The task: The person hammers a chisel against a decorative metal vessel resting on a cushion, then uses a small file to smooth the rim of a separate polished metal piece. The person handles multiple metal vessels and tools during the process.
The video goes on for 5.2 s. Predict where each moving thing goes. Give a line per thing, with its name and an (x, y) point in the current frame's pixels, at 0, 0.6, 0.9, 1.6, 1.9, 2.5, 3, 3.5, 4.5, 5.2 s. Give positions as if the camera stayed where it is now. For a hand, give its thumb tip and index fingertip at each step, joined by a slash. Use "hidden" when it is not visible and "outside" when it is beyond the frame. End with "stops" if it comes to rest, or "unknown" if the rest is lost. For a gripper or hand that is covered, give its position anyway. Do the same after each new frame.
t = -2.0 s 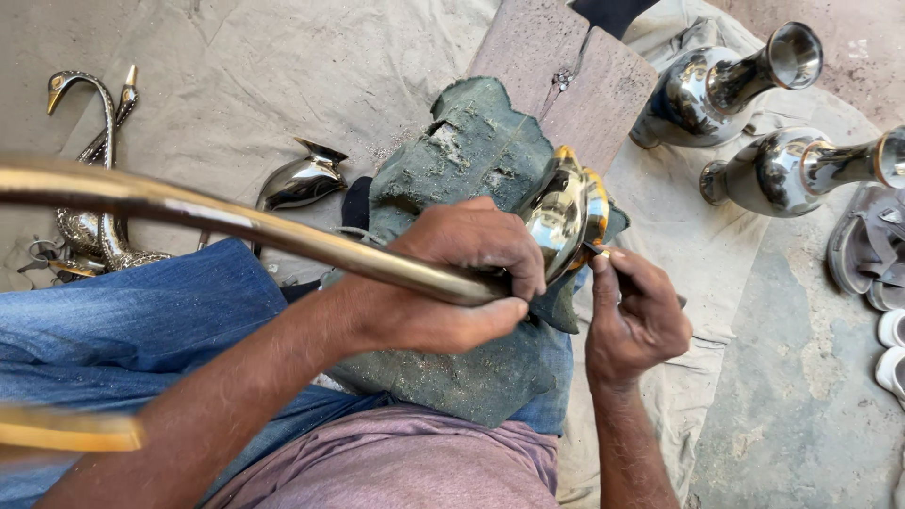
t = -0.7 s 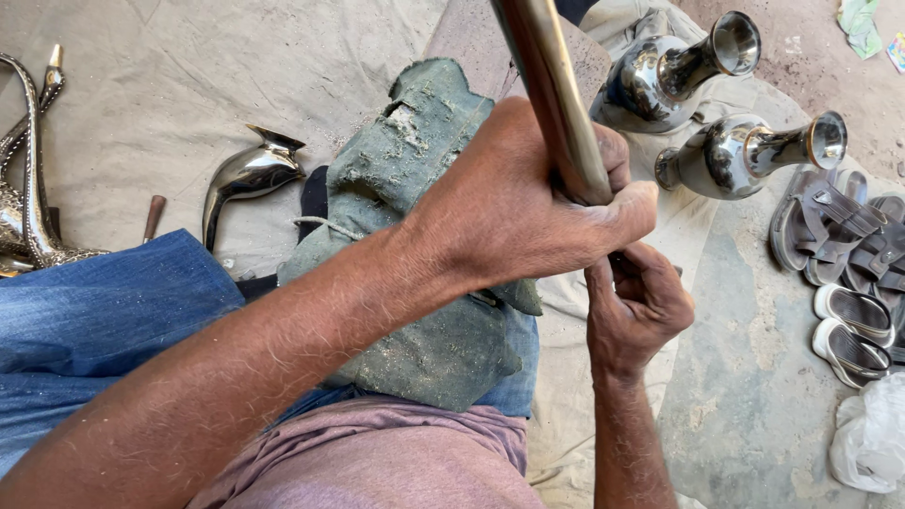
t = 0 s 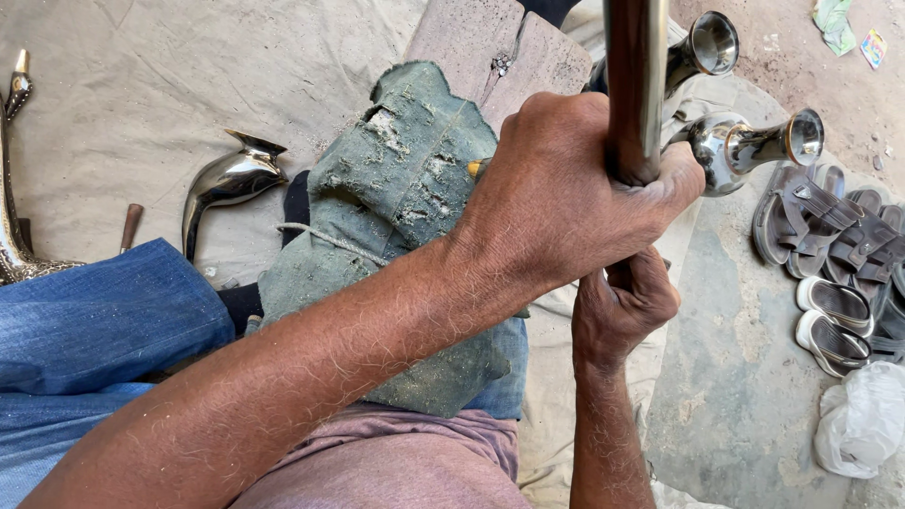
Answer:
polished brass swan figurine: (633, 158) (646, 165) (633, 115) (163, 92) (156, 143) (176, 126) stops
polished brass swan figurine: (229, 180) (229, 180) (229, 180) (229, 180) (229, 180) (241, 160) (236, 148) (147, 86) (468, 182) (480, 181)
small engraving chisel with yellow band: (619, 273) (616, 280) (616, 255) (525, 334) (586, 348) (597, 339) (584, 337) (562, 355) (588, 336) (549, 389)
left hand: (682, 166)/(624, 196) (699, 170)/(635, 205) (693, 120)/(625, 159) outside (252, 41)/(219, 46) (238, 167)/(229, 148) (234, 174)/(235, 124) (261, 109)/(291, 68) (419, 158)/(451, 158) (471, 135)/(466, 140)
right hand: (586, 238)/(607, 226) (585, 245)/(599, 248) (605, 247)/(617, 237) (498, 340)/(508, 325) (564, 341)/(565, 340) (587, 337)/(589, 335) (568, 336)/(573, 338) (530, 333)/(561, 328) (575, 308)/(580, 319) (535, 370)/(574, 352)

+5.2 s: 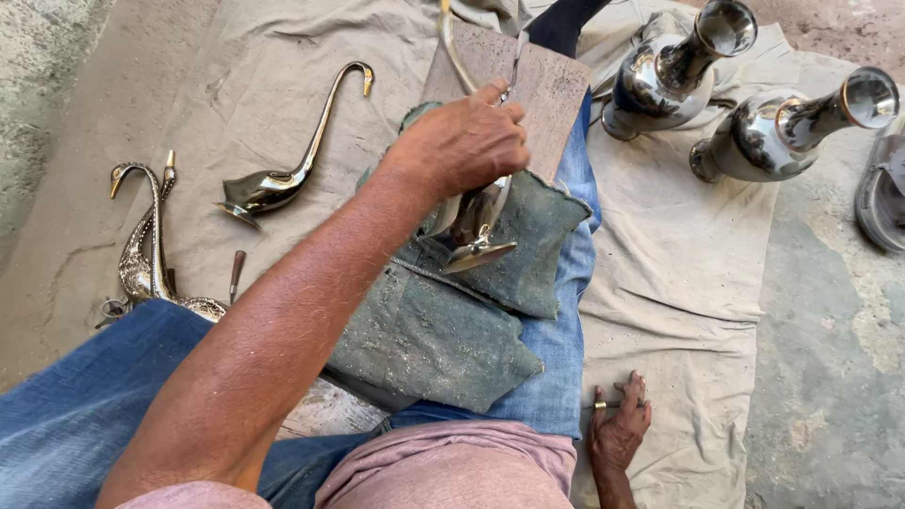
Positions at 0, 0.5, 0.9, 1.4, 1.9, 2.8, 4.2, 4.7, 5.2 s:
polished brass swan figurine: (484, 191) (481, 194) (471, 209) (464, 201) (471, 197) (457, 208) (432, 223) (442, 218) (447, 217)
small engraving chisel with yellow band: (614, 404) (615, 399) (619, 399) (624, 399) (630, 400) (616, 400) (537, 307) (571, 246) (577, 230)
left hand: (486, 157)/(482, 161) (484, 145)/(483, 152) (474, 164)/(471, 172) (456, 171)/(454, 163) (480, 149)/(484, 144) (480, 164)/(475, 157) (431, 286)/(439, 248) (420, 287)/(448, 250) (417, 285)/(449, 247)
right hand: (596, 384)/(637, 364) (596, 375)/(619, 364) (592, 388)/(621, 379) (595, 380)/(627, 362) (625, 380)/(655, 374) (579, 376)/(612, 379) (513, 279)/(540, 274) (550, 246)/(578, 234) (541, 232)/(557, 217)

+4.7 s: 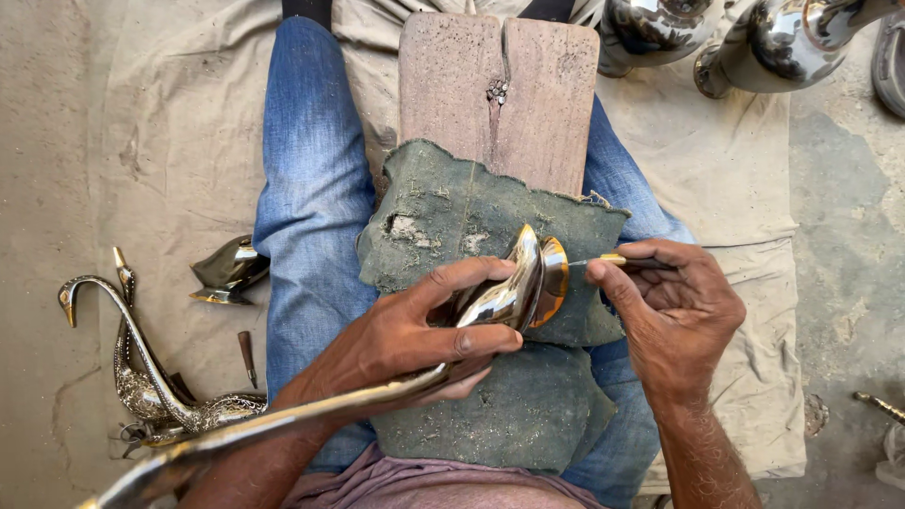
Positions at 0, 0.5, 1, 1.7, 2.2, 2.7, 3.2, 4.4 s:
polished brass swan figurine: (495, 304) (500, 301) (497, 305) (508, 319) (539, 314) (560, 305) (576, 269) (499, 173)
small engraving chisel with yellow band: (629, 262) (633, 243) (629, 240) (637, 311) (675, 295) (688, 266) (696, 268) (632, 229)
left hand: (485, 375)/(515, 342) (482, 377)/(516, 341) (489, 373)/(520, 332) (532, 363)/(529, 292) (534, 304)/(558, 258) (548, 287)/(553, 249) (563, 264)/(542, 230) (547, 195)/(506, 180)
right hand: (604, 267)/(634, 246) (589, 252)/(603, 232) (585, 253)/(595, 231) (597, 302)/(618, 289) (631, 286)/(649, 271) (629, 268)/(649, 239) (636, 255)/(656, 238) (588, 218)/(607, 210)

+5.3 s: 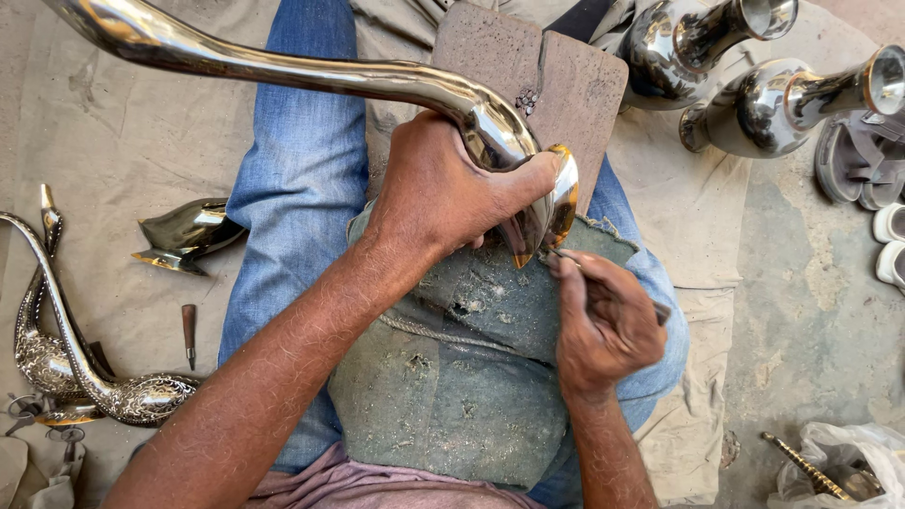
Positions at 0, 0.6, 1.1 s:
polished brass swan figurine: (506, 156) (532, 166) (528, 161)
small engraving chisel with yellow band: (605, 283) (648, 201) (643, 207)
left hand: (555, 167)/(521, 172) (584, 191)/(544, 196) (577, 186)/(538, 182)
right hand: (579, 266)/(596, 257) (607, 204)/(622, 185) (599, 208)/(612, 191)

